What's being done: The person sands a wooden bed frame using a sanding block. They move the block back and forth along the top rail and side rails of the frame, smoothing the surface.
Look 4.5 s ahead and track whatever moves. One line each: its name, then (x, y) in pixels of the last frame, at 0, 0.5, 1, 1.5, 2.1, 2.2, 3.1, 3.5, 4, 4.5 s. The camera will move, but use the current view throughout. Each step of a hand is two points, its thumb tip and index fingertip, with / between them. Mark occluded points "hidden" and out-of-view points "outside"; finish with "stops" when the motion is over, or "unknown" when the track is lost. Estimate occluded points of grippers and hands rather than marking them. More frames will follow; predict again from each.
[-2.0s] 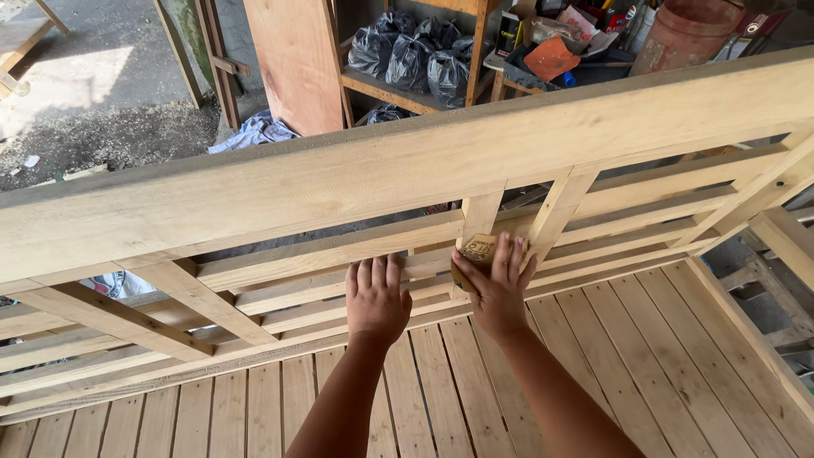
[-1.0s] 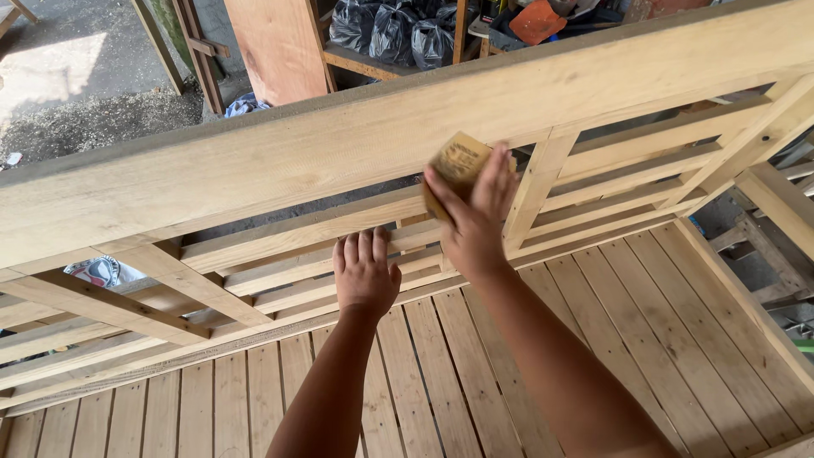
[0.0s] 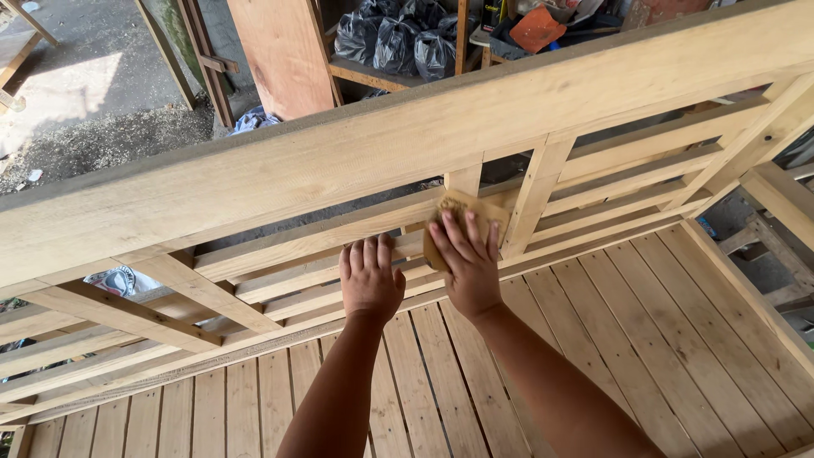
folded tan and black sandpaper: (464, 226) (469, 206) (477, 207) (481, 217) (477, 191) (476, 199) (480, 242) (471, 252) (449, 244) (350, 342)
left hand: (400, 272)/(382, 233) (400, 271)/(383, 234) (400, 271)/(384, 233) (400, 271)/(384, 235) (402, 271)/(385, 234) (401, 272)/(385, 235) (403, 273)/(386, 236) (388, 278)/(384, 236) (347, 304)/(329, 268) (352, 342)/(346, 335)
right hand: (452, 250)/(430, 218) (456, 225)/(432, 197) (458, 229)/(439, 195) (469, 234)/(444, 205) (449, 221)/(446, 188) (451, 224)/(438, 193) (460, 262)/(439, 237) (449, 278)/(431, 247) (426, 262)/(417, 229) (357, 345)/(358, 332)

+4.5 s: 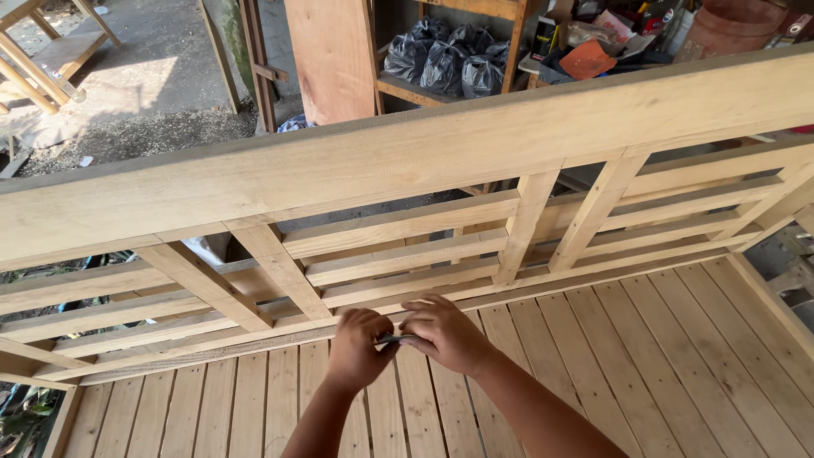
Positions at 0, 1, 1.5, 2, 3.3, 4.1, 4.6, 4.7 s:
folded tan and black sandpaper: (393, 340) (456, 247) (352, 271) (346, 275) (431, 293) (376, 297) (476, 285) (464, 298)
left hand: (393, 340)/(389, 332) (465, 265)/(466, 224) (370, 266)/(364, 231) (351, 279)/(356, 235) (413, 313)/(448, 282) (377, 309)/(395, 285) (456, 303)/(485, 283) (447, 316)/(473, 297)
right hand: (401, 342)/(403, 330) (506, 256)/(520, 221) (488, 262)/(513, 235) (492, 264)/(529, 224) (517, 298)/(528, 247) (515, 306)/(528, 261) (526, 328)/(530, 291) (521, 330)/(524, 294)

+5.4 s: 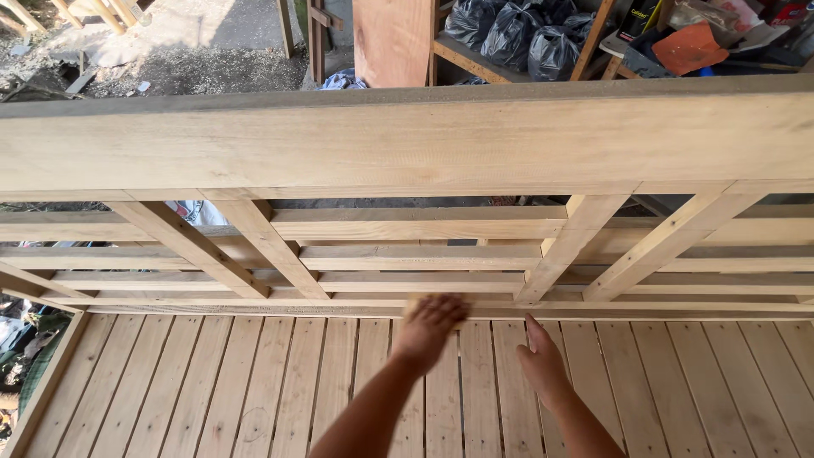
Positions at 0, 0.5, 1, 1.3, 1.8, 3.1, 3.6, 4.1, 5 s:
folded tan and black sandpaper: (432, 309) (423, 306) (371, 319) (469, 369) (464, 376) (426, 311) (471, 315) (434, 322) (519, 331)
left hand: (452, 325)/(470, 303) (457, 314)/(461, 299) (401, 315)/(408, 288) (483, 417)/(498, 385) (456, 390)/(454, 365) (430, 315)/(463, 298) (478, 331)/(502, 307) (434, 327)/(461, 325) (514, 339)/(543, 323)
right hand: (520, 346)/(526, 311) (520, 350)/(522, 318) (497, 341)/(492, 328) (486, 342)/(466, 334) (485, 335)/(453, 353) (508, 375)/(507, 357) (510, 382)/(511, 366) (501, 389)/(504, 376) (528, 411)/(531, 396)

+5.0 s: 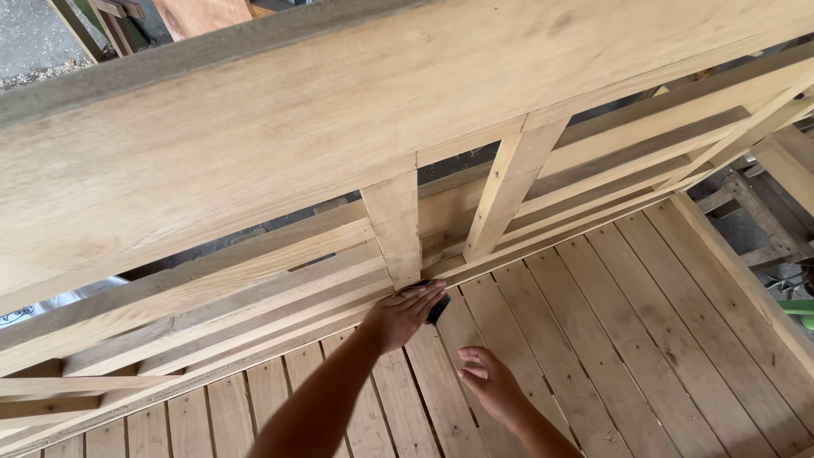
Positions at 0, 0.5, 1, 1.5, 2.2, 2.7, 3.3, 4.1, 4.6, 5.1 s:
folded tan and black sandpaper: (426, 302) (441, 299) (431, 297) (255, 362) (390, 314) (373, 318) (405, 303) (573, 240) (566, 243) (572, 238)
left hand: (424, 311)/(446, 285) (435, 311)/(456, 284) (433, 307)/(450, 282) (250, 377)/(274, 347) (413, 319)/(408, 283) (386, 324)/(393, 288) (431, 304)/(424, 274) (597, 249)/(591, 222) (589, 246)/(585, 217) (584, 238)/(572, 226)
right hand: (461, 372)/(461, 354) (470, 352)/(470, 335) (458, 354)/(457, 338) (393, 375)/(392, 358) (481, 371)/(479, 356) (499, 398)/(541, 313) (489, 395)/(532, 311) (588, 336)/(630, 265) stops

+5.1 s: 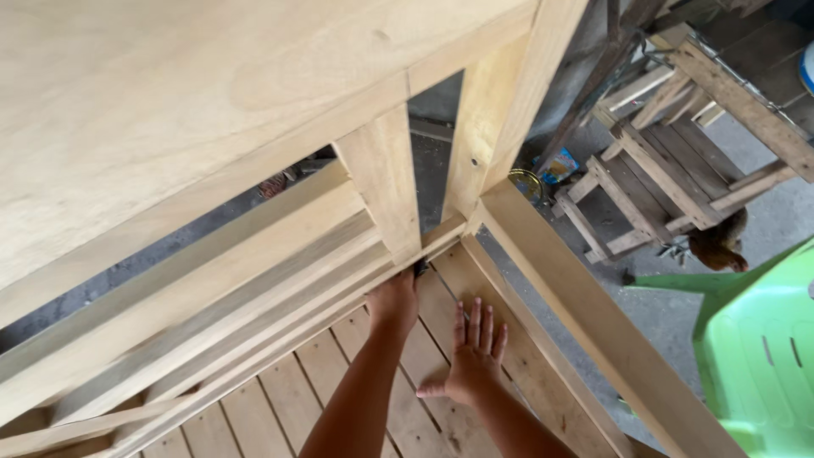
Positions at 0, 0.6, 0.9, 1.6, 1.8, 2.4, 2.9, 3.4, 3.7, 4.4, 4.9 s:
folded tan and black sandpaper: (404, 276) (416, 266) (413, 269) (441, 253) (424, 270) (436, 260) (434, 259) (312, 345) (330, 340) (371, 302) (332, 330)
left hand: (416, 275)/(406, 261) (434, 265)/(425, 255) (428, 273)/(424, 250) (441, 266)/(442, 237) (435, 282)/(439, 250) (442, 262)/(443, 240) (437, 267)/(440, 244) (336, 353)/(339, 317) (351, 339)/(346, 311) (383, 320)/(396, 283) (347, 340)/(347, 311)
right hand: (417, 398)/(464, 301) (506, 302)/(515, 297) (502, 302)/(516, 295) (467, 289)/(478, 249) (453, 288)/(470, 245) (460, 291)/(472, 245) (468, 291)/(474, 243) (428, 307)/(449, 266) (439, 316)/(450, 271) (438, 326)/(449, 281) (430, 334)/(445, 291)

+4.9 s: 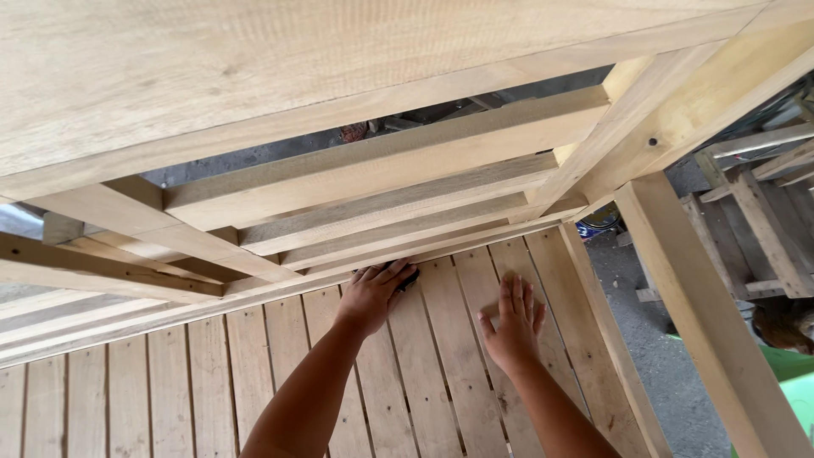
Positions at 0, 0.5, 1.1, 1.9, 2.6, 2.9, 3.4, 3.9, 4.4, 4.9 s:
folded tan and black sandpaper: (396, 276) (522, 245) (416, 277) (183, 324) (237, 301) (185, 320) (208, 316) (223, 312) (256, 301) (80, 352)
left hand: (406, 290)/(414, 264) (535, 262)/(563, 240) (439, 294)/(443, 268) (198, 341)/(195, 306) (249, 302)/(253, 301) (208, 318)/(203, 314) (232, 299)/(228, 290) (238, 313)/(240, 310) (263, 306)/(272, 307) (111, 335)/(108, 318)
right hand: (481, 312)/(508, 277) (501, 324)/(525, 285) (484, 323)/(500, 278) (349, 347)/(356, 302) (352, 335)/(355, 293) (311, 353)/(324, 299) (258, 351)/(276, 299) (273, 343)/(287, 297) (286, 336)/(295, 291) (301, 330)/(316, 289)

